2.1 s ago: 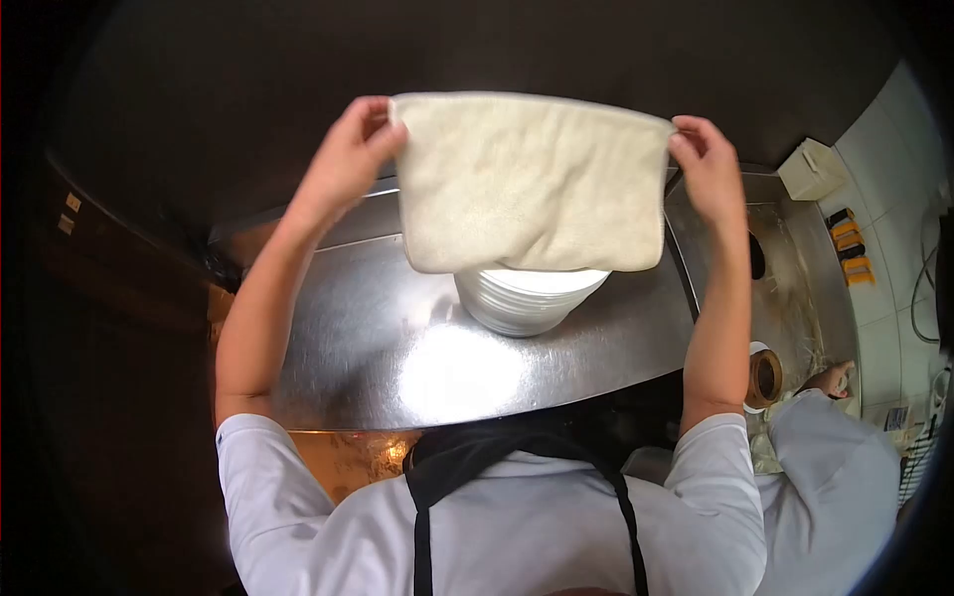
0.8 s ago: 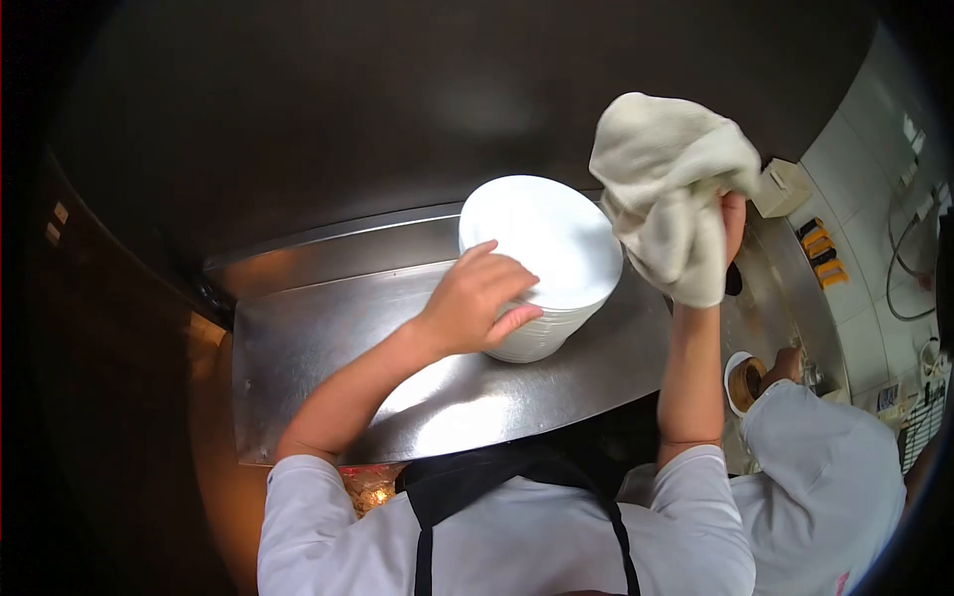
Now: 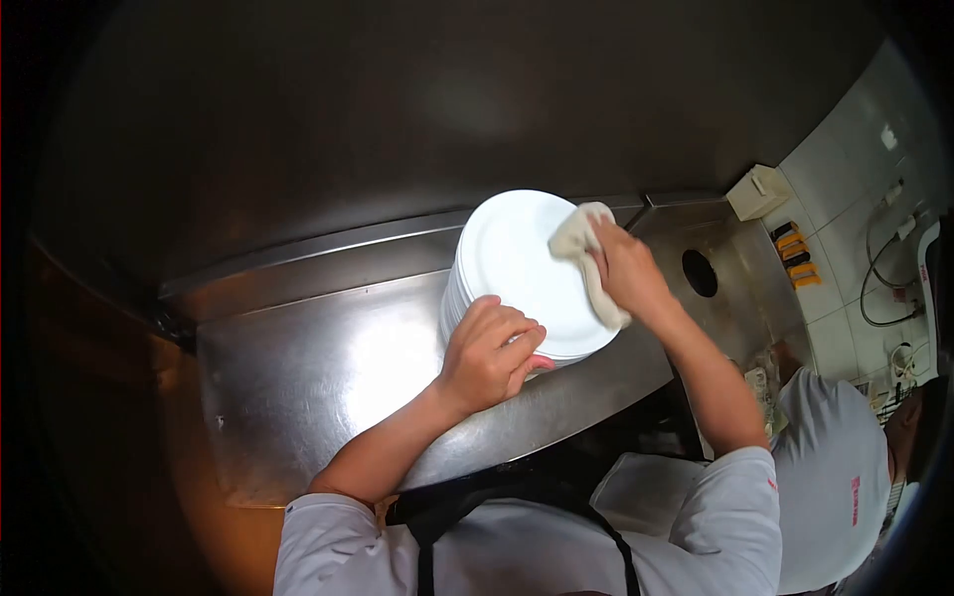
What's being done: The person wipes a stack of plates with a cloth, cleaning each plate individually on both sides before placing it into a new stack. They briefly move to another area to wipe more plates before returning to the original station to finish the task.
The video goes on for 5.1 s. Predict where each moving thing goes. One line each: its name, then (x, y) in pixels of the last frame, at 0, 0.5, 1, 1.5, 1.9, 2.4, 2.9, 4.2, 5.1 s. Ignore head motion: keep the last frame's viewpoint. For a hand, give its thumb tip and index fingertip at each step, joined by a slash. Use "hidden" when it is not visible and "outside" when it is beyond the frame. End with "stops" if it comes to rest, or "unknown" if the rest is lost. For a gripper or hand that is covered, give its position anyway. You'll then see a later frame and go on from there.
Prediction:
cream cloth: (584, 250) (532, 257) (542, 243) (618, 315) (606, 284) (681, 255) (673, 287) (297, 483) (383, 408)
white plate: (540, 273) (540, 273) (540, 273) (540, 273) (534, 267) (605, 231) (584, 314) (354, 480) (302, 367)
left hand: (550, 364)/(542, 337) (563, 357)/(533, 333) (561, 355)/(514, 314) (543, 347)/(470, 246) (496, 219)/(469, 202) (577, 165)/(543, 165) (588, 175)/(560, 199) (315, 366)/(365, 375) (285, 448)/(266, 424)
right hand: (589, 253)/(590, 215) (511, 292)/(498, 234) (502, 259)/(501, 195) (602, 329)/(589, 285) (606, 271)/(620, 235) (678, 258)/(703, 220) (625, 320)/(607, 278) (306, 489)/(245, 437) (364, 387)/(361, 361)

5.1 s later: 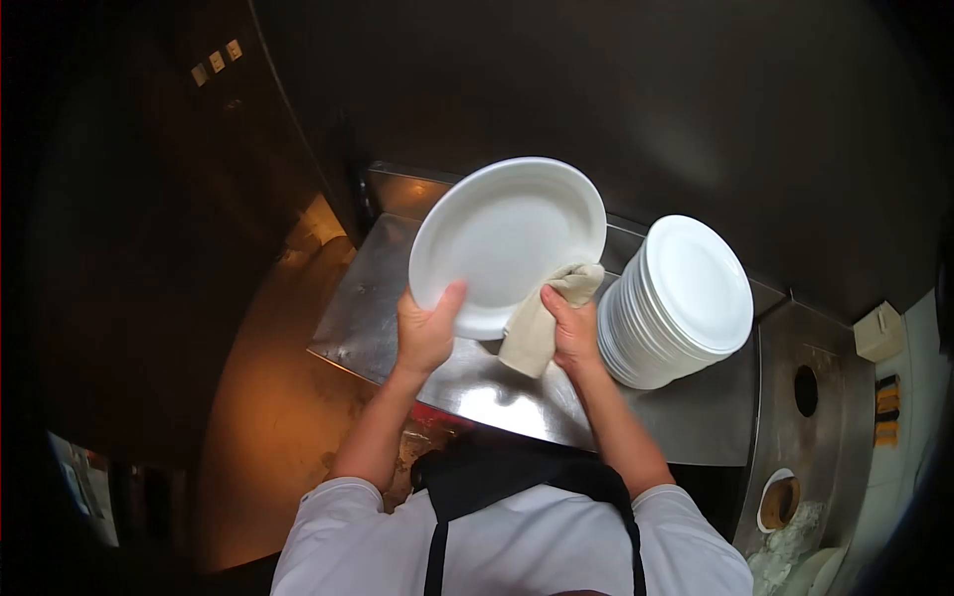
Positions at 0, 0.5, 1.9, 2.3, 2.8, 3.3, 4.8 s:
cream cloth: (543, 316) (471, 312) (595, 220) (695, 375) (767, 269) (690, 243) (724, 283)
white plate: (507, 247) (446, 345) (492, 337) (421, 280) (430, 275) stops
left hand: (460, 286)/(455, 265) (439, 321)/(456, 301) (451, 328)/(453, 315) (403, 303)/(392, 297) (561, 328)/(564, 294) (693, 341)/(697, 317) (689, 342)/(657, 240)
right hand: (543, 288)/(547, 274) (480, 323)/(473, 300) (603, 223)/(615, 191) (715, 337)/(724, 308) (757, 291)/(768, 267) (681, 265)/(688, 228) (724, 298)/(735, 262)

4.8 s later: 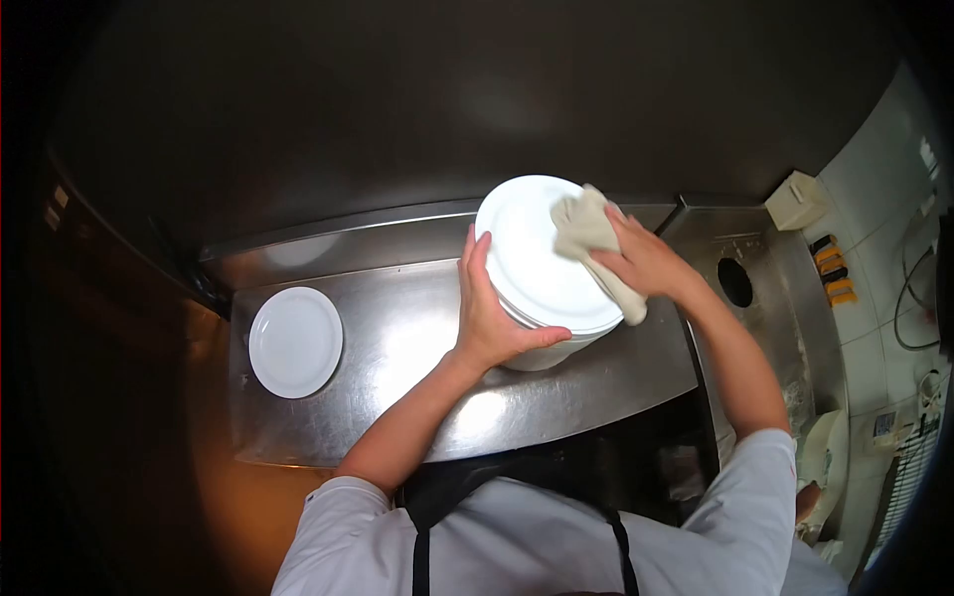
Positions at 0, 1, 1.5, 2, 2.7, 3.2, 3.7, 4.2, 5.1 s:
cream cloth: (592, 238) (527, 287) (630, 242) (681, 275) (320, 365) (380, 339) (411, 367) (440, 371) (412, 355)
white plate: (549, 253) (549, 253) (561, 241) (570, 205) (354, 445) (349, 417) (363, 407) (409, 394) (337, 413)
left hand: (565, 334)/(482, 233) (543, 321)/(491, 238) (522, 197)/(496, 189) (475, 121)/(467, 146) (354, 346)/(404, 350) (355, 377)/(403, 384) (379, 363)/(420, 368) (370, 319)/(389, 325) (300, 450)/(297, 422)
right hand: (596, 258)/(599, 208) (506, 330)/(502, 249) (634, 230)/(630, 218) (660, 306)/(687, 256) (324, 387)/(316, 302) (373, 382)/(374, 300) (392, 407)/(396, 335) (420, 424)/(424, 369) (402, 379)/(395, 346)

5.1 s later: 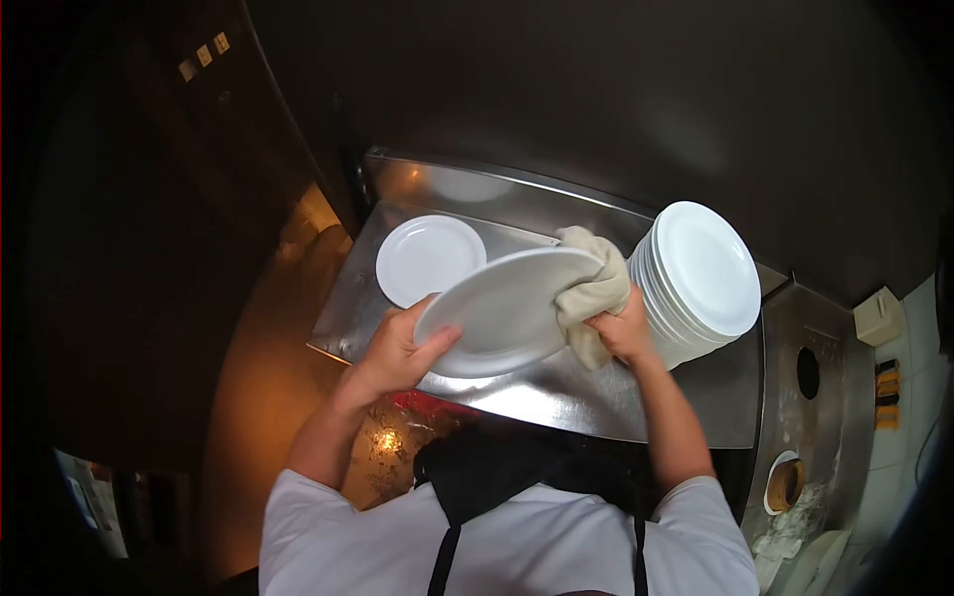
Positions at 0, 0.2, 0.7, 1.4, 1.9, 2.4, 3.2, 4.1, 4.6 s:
cream cloth: (593, 291) (522, 301) (641, 279) (723, 333) (678, 220) (736, 267) (726, 243) (758, 276) (780, 295)
white plate: (507, 313) (499, 345) (426, 300) (432, 262) stops
white plate: (708, 268) (708, 268) (708, 268) (708, 268) (708, 268) (708, 268) (708, 268) (722, 254) (735, 158)
left hand: (456, 331)/(464, 305) (469, 350)/(483, 325) (394, 312)/(394, 303) (405, 281)/(372, 281) (690, 361)/(706, 345) (698, 340)/(706, 297) (707, 322)/(662, 222) (715, 213)/(690, 186) (686, 144)/(681, 175)
right hand: (576, 307)/(580, 278) (546, 326)/(527, 290) (633, 304)/(656, 267) (724, 346)/(742, 320) (672, 252)/(677, 205) (731, 291)/(745, 261) (725, 262)/(739, 227) (756, 277)/(771, 259) (768, 335)/(781, 270)

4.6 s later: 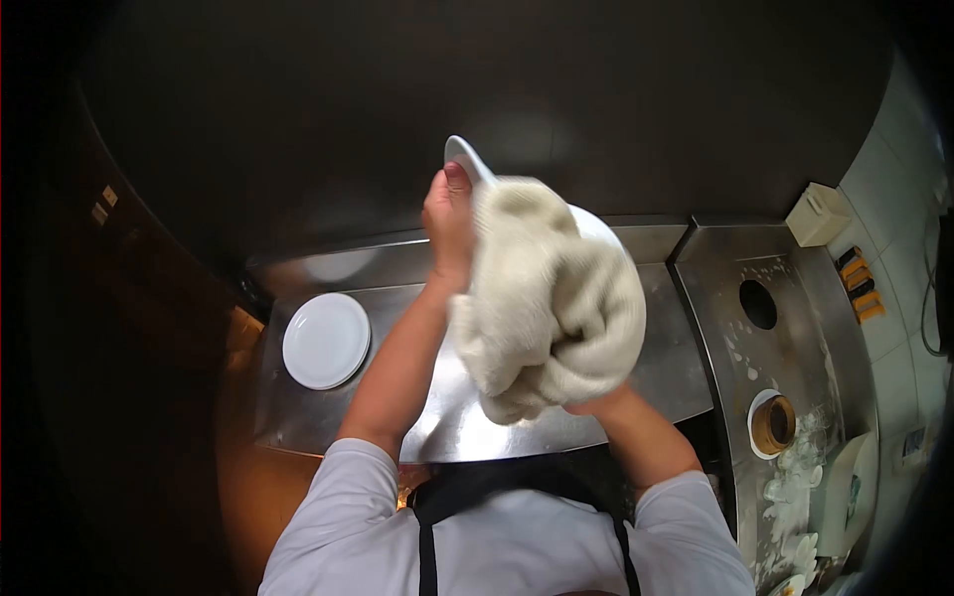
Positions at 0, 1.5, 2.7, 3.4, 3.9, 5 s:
cream cloth: (544, 298) (416, 337) (459, 361) (416, 347) (355, 369) (373, 360)
white plate: (470, 161) (365, 405) (393, 344) (335, 338) (345, 410) (329, 386)
left hand: (448, 163)/(474, 190) (418, 365)/(440, 371) (388, 280)/(367, 293) (318, 385)/(316, 372) (338, 395)/(343, 384) (354, 343)/(394, 349)
right hand: (533, 353)/(543, 266) (387, 403)/(409, 337) (431, 380)/(433, 362) (394, 364)/(397, 346) (393, 384)/(374, 364) (365, 412)/(369, 352)

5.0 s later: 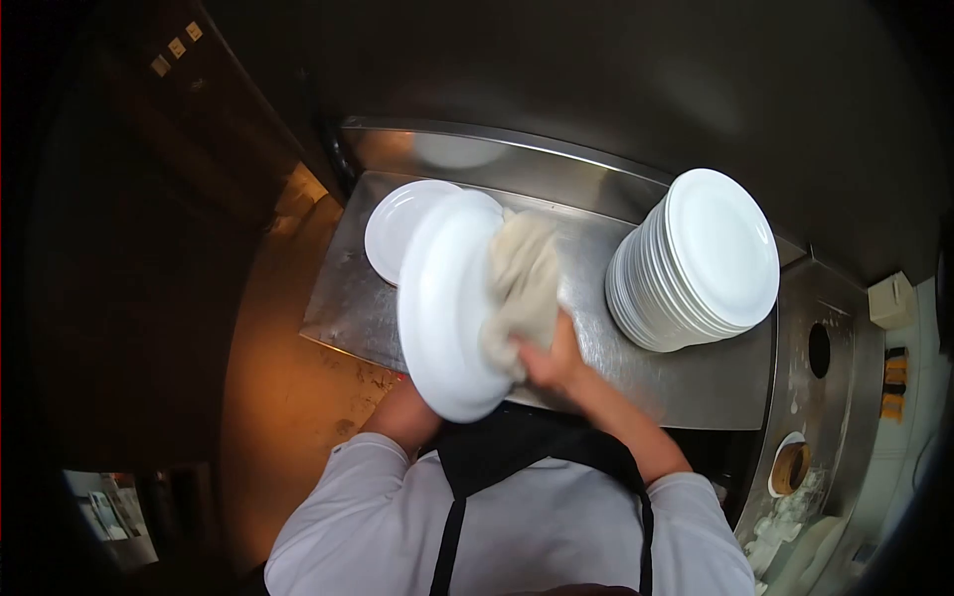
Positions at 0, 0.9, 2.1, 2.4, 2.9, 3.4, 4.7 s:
cream cloth: (523, 286) (540, 281) (524, 221) (608, 232) (642, 290) (659, 338) (748, 235)
white plate: (458, 305) (485, 317) (498, 332) (433, 300) (397, 260) (425, 228) (442, 223)
left hand: (499, 257)/(535, 274) (521, 255)/(540, 281) (452, 343)/(460, 311) (399, 319)/(395, 300) (383, 286)/(362, 278) (406, 263)/(364, 263) (715, 322)/(710, 294)
right hand: (498, 348)/(515, 272) (514, 344)/(528, 283) (530, 260)/(532, 219) (588, 259)/(608, 224) (621, 317)/(636, 285) (644, 385)/(666, 343) (735, 258)/(756, 232)

